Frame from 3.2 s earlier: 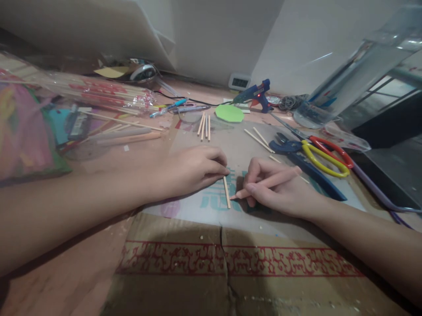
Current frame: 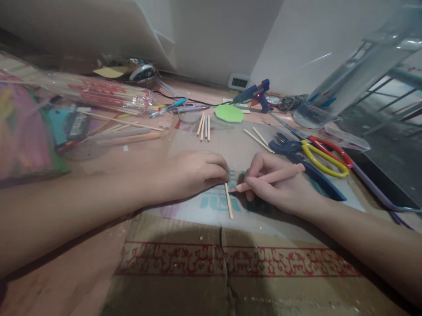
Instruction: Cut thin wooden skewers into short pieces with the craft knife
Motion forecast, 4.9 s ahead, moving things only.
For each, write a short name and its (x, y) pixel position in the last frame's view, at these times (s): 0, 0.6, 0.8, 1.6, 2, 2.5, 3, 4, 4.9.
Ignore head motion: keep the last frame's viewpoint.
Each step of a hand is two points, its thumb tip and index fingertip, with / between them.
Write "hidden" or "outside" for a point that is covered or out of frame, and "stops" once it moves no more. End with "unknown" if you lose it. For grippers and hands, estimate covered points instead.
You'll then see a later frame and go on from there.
pink pen-style craft knife: (268, 179) (265, 181) (263, 175) (263, 175) (265, 179) (266, 181) (266, 180) (267, 180) (272, 187)
right hand: (241, 180)/(251, 194) (238, 182)/(248, 198) (238, 177)/(247, 190) (236, 177)/(246, 190) (237, 180)/(243, 195) (238, 183)/(245, 201) (239, 182)/(244, 199) (241, 183)/(250, 199) (245, 190)/(238, 198)

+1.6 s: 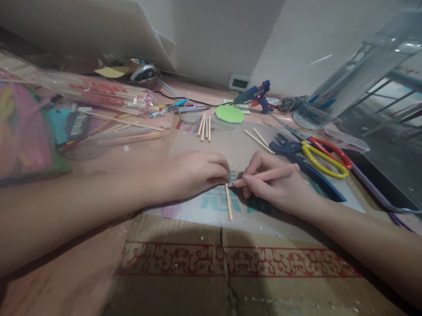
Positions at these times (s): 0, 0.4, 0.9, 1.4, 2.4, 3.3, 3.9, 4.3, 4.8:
pink pen-style craft knife: (264, 176) (266, 179) (267, 182) (267, 180) (267, 180) (272, 188) (273, 173) (262, 174) (262, 173)
right hand: (237, 177)/(247, 191) (237, 181)/(244, 195) (239, 183)/(246, 202) (239, 182)/(245, 199) (241, 183)/(251, 199) (245, 190)/(239, 199) (247, 171)/(249, 179) (238, 175)/(238, 188) (238, 174)/(242, 184)

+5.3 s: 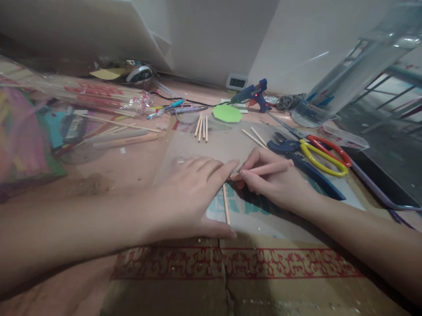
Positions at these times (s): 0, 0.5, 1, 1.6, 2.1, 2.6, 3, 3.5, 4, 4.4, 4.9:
pink pen-style craft knife: (261, 170) (262, 164) (261, 164) (262, 164) (264, 168) (264, 173) (264, 171) (263, 164) stops
left hand: (234, 229)/(234, 161) (232, 231)/(237, 162) (233, 232)/(230, 170) stops
right hand: (235, 173)/(247, 178) (240, 164)/(246, 172) (240, 164)/(244, 171) (243, 164)/(246, 173) (242, 168)/(246, 182) (240, 173)/(245, 189) (240, 173)/(247, 184) (241, 165)/(242, 173) (243, 162)/(243, 170) stops

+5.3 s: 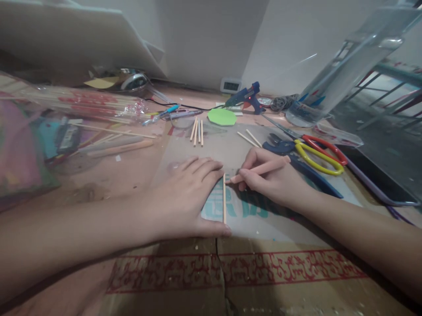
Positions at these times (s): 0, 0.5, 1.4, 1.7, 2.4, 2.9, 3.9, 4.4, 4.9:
pink pen-style craft knife: (258, 170) (259, 177) (258, 176) (260, 185) (258, 182) (258, 181) (260, 191) stops
right hand: (237, 172)/(239, 185) (235, 180)/(240, 194) (235, 178)/(237, 192) (234, 188)/(239, 202) (232, 184)/(243, 199) (235, 183)/(244, 194) (234, 199)/(238, 212) (233, 202)/(236, 209) (234, 199)/(240, 213)

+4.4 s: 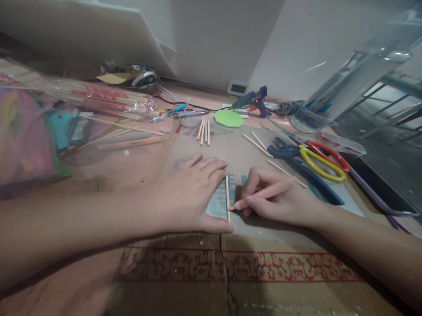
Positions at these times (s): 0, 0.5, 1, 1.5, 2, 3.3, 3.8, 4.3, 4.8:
pink pen-style craft knife: (263, 195) (264, 193) (265, 194) (264, 194) (263, 192) (277, 183) (265, 184) (265, 194) (271, 184)
left hand: (231, 231)/(226, 172) (231, 232)/(225, 172) (231, 232)/(224, 175) (231, 230)/(226, 174) (231, 230)/(225, 175) (233, 221)/(228, 176) (233, 218)/(230, 174) (231, 218)/(228, 174) (230, 213)/(231, 174)
right hand: (238, 201)/(241, 209) (240, 198)/(244, 212) (239, 200)/(242, 208) (238, 201)/(243, 211) (240, 200)/(243, 212) (252, 181)/(250, 188) (241, 184)/(246, 189) (241, 198)/(239, 197) (247, 183)/(246, 188)

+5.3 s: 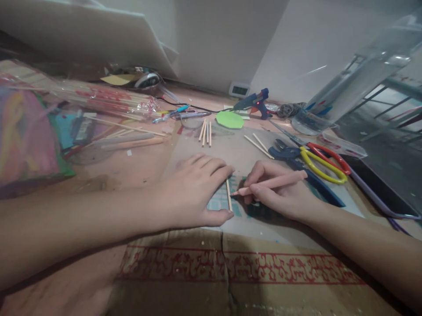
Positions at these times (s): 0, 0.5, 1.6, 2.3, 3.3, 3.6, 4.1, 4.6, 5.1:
pink pen-style craft knife: (270, 184) (268, 192) (262, 194) (268, 191) (268, 192) (269, 196) (269, 192) (267, 194) (267, 197)
left hand: (230, 214)/(232, 175) (229, 214)/(232, 175) (227, 213)/(232, 176) (229, 191)/(228, 185) stops
right hand: (244, 187)/(249, 197) (243, 195)/(243, 209) (242, 198)/(241, 209) (244, 196)/(246, 211) (242, 198)/(248, 213) (242, 202)/(249, 212) (243, 200)/(250, 213) (242, 201)/(248, 211) (243, 203)/(247, 215)

